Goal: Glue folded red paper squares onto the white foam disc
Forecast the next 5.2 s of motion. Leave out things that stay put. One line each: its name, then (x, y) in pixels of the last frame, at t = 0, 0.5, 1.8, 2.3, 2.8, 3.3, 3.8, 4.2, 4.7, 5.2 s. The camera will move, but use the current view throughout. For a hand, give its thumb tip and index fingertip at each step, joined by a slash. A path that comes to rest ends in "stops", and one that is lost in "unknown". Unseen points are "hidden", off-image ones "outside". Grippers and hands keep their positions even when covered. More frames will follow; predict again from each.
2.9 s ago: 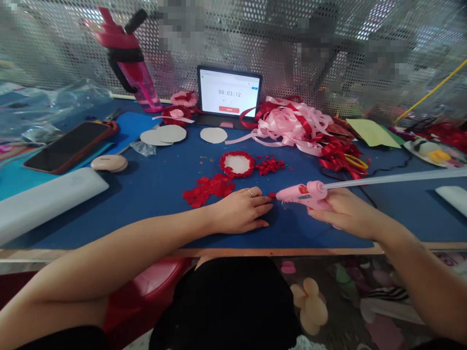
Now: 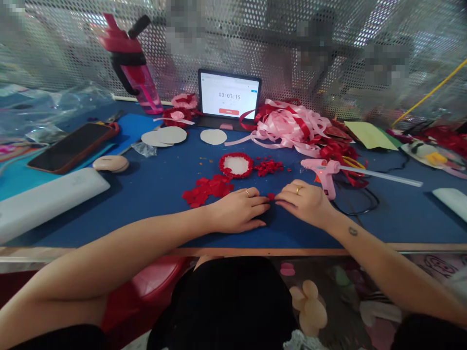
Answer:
small red paper square: (271, 197) (270, 196) (258, 193) (253, 178) (261, 192) (263, 195) stops
left hand: (265, 224)/(272, 208) (265, 222)/(268, 209) (253, 197)/(255, 195) (249, 184)/(250, 187) (256, 198)/(258, 196) stops
right hand: (280, 201)/(278, 199) (276, 196)/(276, 196) (273, 194)/(270, 189) (263, 212)/(262, 215) (270, 196)/(267, 195) (272, 197)/(268, 199) (269, 196)/(270, 194) (268, 198)/(266, 195) stops

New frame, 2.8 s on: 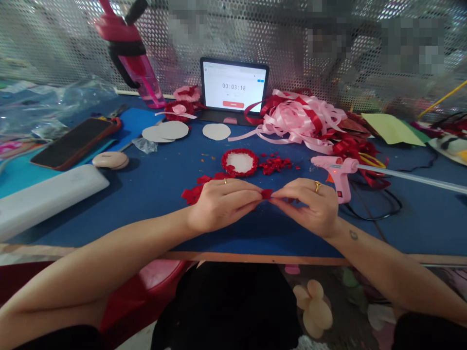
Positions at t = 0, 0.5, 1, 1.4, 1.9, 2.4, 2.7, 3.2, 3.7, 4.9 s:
right hand: (276, 200)/(273, 199) (279, 201)/(274, 203) (275, 200)/(276, 198) (274, 201)/(272, 198) (272, 202)/(270, 199) (275, 199)/(271, 198) (275, 201)/(270, 200) (275, 203)/(270, 202) (272, 207)/(265, 206) (267, 209)/(262, 206)

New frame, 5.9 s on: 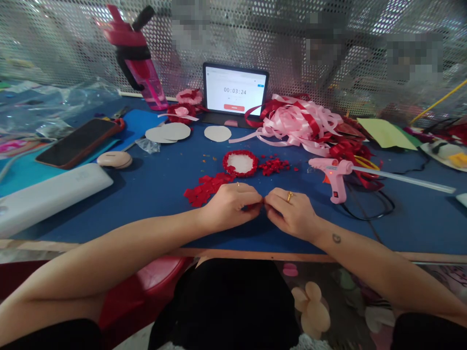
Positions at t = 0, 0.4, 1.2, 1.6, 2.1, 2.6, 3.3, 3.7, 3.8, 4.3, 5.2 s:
small red paper square: (263, 200) (263, 201) (264, 202) (264, 203) (264, 203) (265, 202) (266, 200) (267, 197) (271, 193) (273, 189) (268, 192)
left hand: (258, 203)/(257, 209) (258, 203)/(257, 210) (261, 215)/(250, 225) (258, 206)/(262, 210) (258, 207)/(261, 213) (260, 211)/(257, 220) (259, 201)/(261, 202) (259, 201)/(259, 203) (260, 201)/(252, 205) (242, 198)/(251, 202) (260, 197)/(262, 192)
right hand: (270, 205)/(266, 208) (268, 205)/(267, 209) (266, 216)/(269, 224) (270, 208)/(268, 212) (269, 208)/(268, 213) (268, 213)/(270, 220) (272, 204)/(272, 200) (274, 200)/(270, 198) (275, 198)/(273, 196) (275, 194)/(276, 193) (271, 197)/(271, 195)

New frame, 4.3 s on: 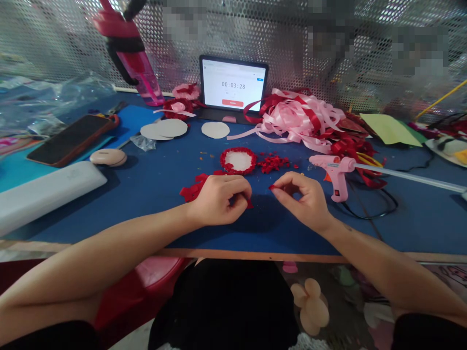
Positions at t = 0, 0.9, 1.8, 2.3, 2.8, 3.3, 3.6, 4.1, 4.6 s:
small red paper square: (271, 188) (266, 191) (262, 198) (262, 204) (260, 196) (267, 192) (288, 165) stops
left hand: (239, 197)/(248, 202) (258, 197)/(260, 191) (255, 202)/(256, 204) (256, 208)/(250, 216) (255, 198)/(259, 200) (260, 197)/(263, 196) (258, 199)/(262, 202) (249, 191)/(246, 199) (250, 201)/(250, 199)
right hand: (274, 193)/(274, 192) (270, 196)/(269, 195) (267, 203)/(264, 203) (268, 209)/(265, 214) (271, 201)/(276, 201) (274, 196)/(272, 196) (291, 167)/(291, 169) (296, 168)/(291, 165) (280, 185)/(289, 193)

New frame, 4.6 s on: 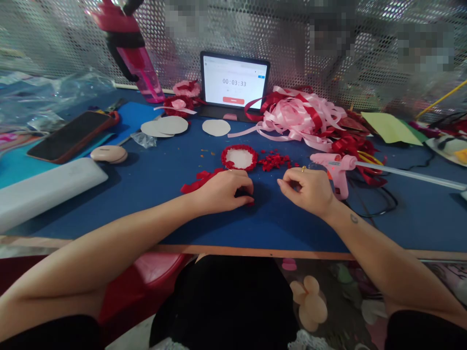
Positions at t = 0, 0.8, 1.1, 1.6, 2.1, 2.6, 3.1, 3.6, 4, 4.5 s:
pink hot glue gun: (336, 166) (336, 166) (336, 166) (336, 166) (336, 166) (336, 166) (336, 166) (336, 166) (328, 183) (313, 195)
small red paper square: (251, 203) (250, 202) (259, 202) (263, 202) (272, 188) (271, 191) stops
left hand: (251, 198)/(251, 196) (247, 194)/(249, 199) (258, 195)/(258, 198) (262, 197)/(261, 199) (265, 204)/(267, 200) (268, 218)/(270, 204) stops
right hand: (281, 182)/(290, 190) (268, 196)/(266, 192) (265, 200)/(262, 198) (267, 200)/(266, 203) (277, 185)/(277, 187) (279, 184)/(279, 184) (339, 207)/(345, 212) (325, 180)/(326, 178) (320, 201)/(313, 198) (310, 211)/(304, 207)

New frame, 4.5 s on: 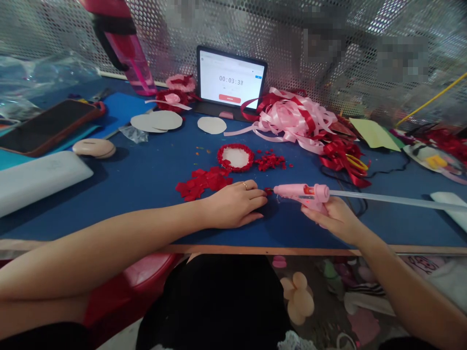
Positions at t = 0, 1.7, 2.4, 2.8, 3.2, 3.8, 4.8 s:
pink hot glue gun: (308, 194) (301, 183) (305, 184) (308, 184) (305, 187) stops
right hand: (304, 210)/(298, 206) (302, 202)/(317, 212) unknown

